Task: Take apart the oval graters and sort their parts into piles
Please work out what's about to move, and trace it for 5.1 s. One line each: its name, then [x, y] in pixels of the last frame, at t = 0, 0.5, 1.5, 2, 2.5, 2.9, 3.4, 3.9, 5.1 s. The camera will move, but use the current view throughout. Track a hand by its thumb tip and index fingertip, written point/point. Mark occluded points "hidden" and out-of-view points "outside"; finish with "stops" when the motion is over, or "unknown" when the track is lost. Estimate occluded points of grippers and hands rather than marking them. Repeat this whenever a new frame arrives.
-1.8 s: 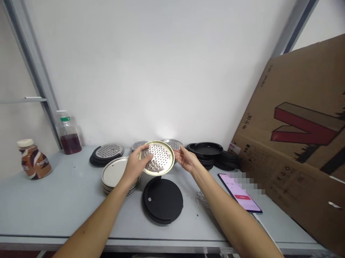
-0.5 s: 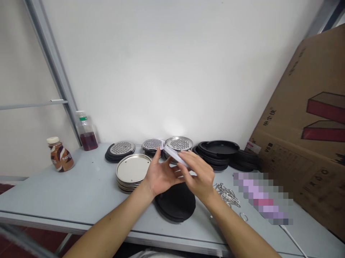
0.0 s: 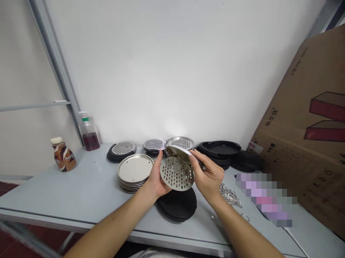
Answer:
gold metal tray: [181, 153] [208, 149] [142, 167] [138, 165] stops
flat perforated metal disc: [177, 173] [153, 138] [154, 143] stops
black plastic grater base: [177, 203] [177, 203] [177, 203] [177, 203] [179, 185] [181, 183] [164, 176] [153, 178] [151, 182]
left hand: [164, 151]/[181, 157] [156, 130]/[155, 124] [123, 142]/[118, 140] [114, 148]/[112, 151] [145, 166]/[147, 158] [155, 176]/[154, 161] [159, 182]/[160, 170] [153, 172]/[149, 159] [146, 168]/[147, 157]
right hand: [193, 157]/[191, 151] [224, 141]/[222, 144] [156, 153]/[151, 151] [170, 167]/[169, 163] [181, 167]/[188, 173] [182, 162]/[188, 169] [182, 159]/[178, 162] [174, 171]/[174, 164] [179, 170]/[172, 161]

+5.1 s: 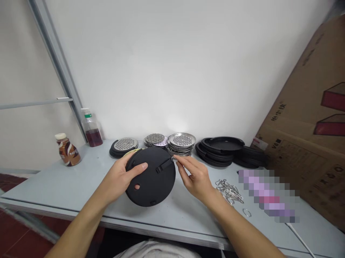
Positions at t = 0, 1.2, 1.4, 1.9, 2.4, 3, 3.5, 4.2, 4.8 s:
black plastic grater base: [151, 176] [169, 182] [180, 196] [180, 200] [181, 204] [179, 198] stops
metal snap clip: [175, 159] [181, 154] [182, 169] [182, 171] [179, 173] [180, 157] [180, 161] [179, 168] [180, 163]
small metal ring: [172, 159] [176, 153] [177, 170] hidden hidden [178, 159] [179, 166] [178, 171] [177, 164]
left hand: [147, 163]/[147, 152] [160, 177]/[158, 162] [174, 180]/[173, 169] [181, 178]/[177, 181] [183, 181]/[180, 182] [180, 158]/[180, 163] [179, 159]/[183, 163] [179, 162]/[180, 162] [178, 162]/[178, 161]
right hand: [180, 166]/[173, 156] [189, 160]/[184, 159] [186, 168]/[183, 169] [185, 171]/[184, 173] [179, 172]/[177, 173] [181, 157]/[180, 158] [182, 159]/[181, 159] [178, 166]/[173, 165] [182, 164]/[176, 161]

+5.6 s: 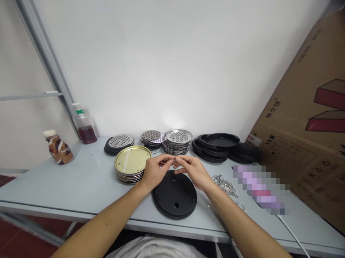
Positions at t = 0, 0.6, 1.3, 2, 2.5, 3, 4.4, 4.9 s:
black plastic grater base: [175, 194] [175, 194] [175, 194] [176, 165] [225, 137] stops
metal snap clip: [175, 159] [221, 175] hidden hidden hidden hidden hidden hidden
small metal ring: [173, 161] [203, 177] hidden hidden hidden hidden hidden hidden
black plastic grater base: [119, 143] [119, 143] [119, 143] [119, 143] [119, 143] [119, 144] [177, 189] [175, 196]
rimmed perforated silver lid: [121, 140] [121, 140] [121, 140] [121, 140] [121, 140] [121, 141] [186, 181] [195, 159]
left hand: [172, 161]/[176, 159] [203, 177]/[205, 180] [153, 158]/[155, 154] [166, 156]/[169, 156] [119, 139]/[117, 138] [109, 142]/[107, 145] [163, 175]/[161, 173] [165, 182]/[166, 173]
right hand: [176, 159]/[172, 161] [221, 174]/[218, 177] [176, 173]/[178, 169] [192, 156]/[199, 165] [222, 140]/[221, 145] [219, 143]/[220, 154] [186, 167]/[187, 168] [197, 146]/[194, 148]

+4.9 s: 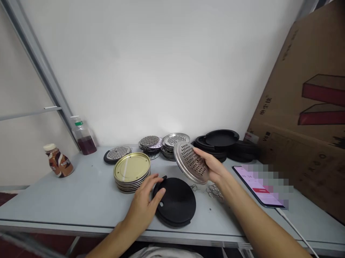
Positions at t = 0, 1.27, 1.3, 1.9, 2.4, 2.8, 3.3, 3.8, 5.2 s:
rimmed perforated silver lid: [191, 163] [186, 160] [186, 160] [183, 138] [177, 138] stops
gold metal tray: [189, 167] [149, 151] [148, 153] [138, 135] [158, 153] [159, 158] [149, 157] [146, 168] [174, 153]
flat perforated metal disc: hidden [159, 150] [157, 152] [147, 135] [169, 153] [170, 156] [167, 155] [166, 165] [148, 138]
left hand: [165, 188]/[165, 178] [142, 142]/[159, 144] [144, 142]/[160, 144] [145, 139]/[141, 134] [158, 153]/[155, 140] [172, 170]/[166, 145] [152, 154]/[152, 144] [152, 153]/[154, 147] [153, 144]/[147, 131]
right hand: [194, 149]/[191, 151] [199, 144]/[185, 149] [197, 145]/[184, 149] [188, 137]/[190, 139] [186, 140]/[180, 144] [186, 143]/[178, 147] [186, 144]/[185, 155] [179, 148]/[175, 155] [195, 140]/[191, 146]

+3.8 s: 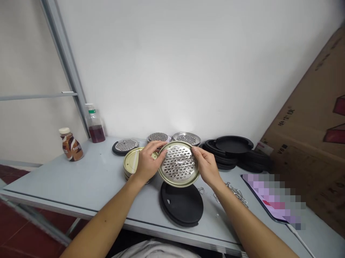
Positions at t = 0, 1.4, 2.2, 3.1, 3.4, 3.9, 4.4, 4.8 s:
black plastic grater base: [182, 203] [182, 203] [182, 203] [180, 191] [180, 175] [167, 172] stops
gold metal tray: [178, 164] [194, 153] [149, 159] [144, 158] stops
flat perforated metal disc: [178, 163] [162, 134] [159, 136] stops
metal snap clip: hidden hidden hidden hidden hidden [185, 166] [188, 160] [189, 160]
left hand: [165, 150]/[168, 144] [166, 141]/[161, 127] [140, 131]/[137, 128] [164, 194]/[168, 170] [164, 182]/[181, 172] [164, 164]/[158, 150] [160, 159]/[155, 148] [161, 160]/[155, 145]
right hand: [193, 148]/[188, 154] [209, 142]/[204, 147] [160, 148]/[159, 149] [184, 172]/[191, 181] [188, 160]/[183, 172] [182, 173]/[182, 162] [193, 168]/[186, 156] [195, 168]/[187, 158]

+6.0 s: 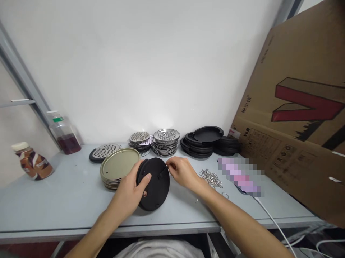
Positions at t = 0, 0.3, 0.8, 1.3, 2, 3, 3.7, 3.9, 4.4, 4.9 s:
black plastic grater base: [153, 184] [155, 181] [156, 182] [154, 173] [163, 198] stops
metal snap clip: [167, 166] [169, 163] [170, 158] [190, 146] [166, 163] [162, 166] [162, 163] [163, 162] [163, 159] [188, 149]
small metal ring: hidden hidden hidden [187, 152] [166, 169] [161, 168] [159, 164] [161, 163] [162, 161] [165, 165]
left hand: [151, 173]/[147, 161] [151, 172]/[147, 161] [150, 178]/[147, 159] [148, 180]/[142, 159] [160, 218]/[166, 183] [162, 162]/[162, 166] [160, 158]/[160, 164] [162, 162]/[163, 164] [161, 163]/[163, 165] [167, 166]/[167, 167]
right hand: [172, 167]/[166, 168] [171, 164]/[166, 165] [173, 163]/[167, 159] [193, 141]/[192, 138] [168, 162]/[166, 158] [164, 166]/[160, 165] [162, 163]/[161, 160] [163, 162]/[160, 160] [167, 163]/[161, 157] [189, 150]/[187, 148]

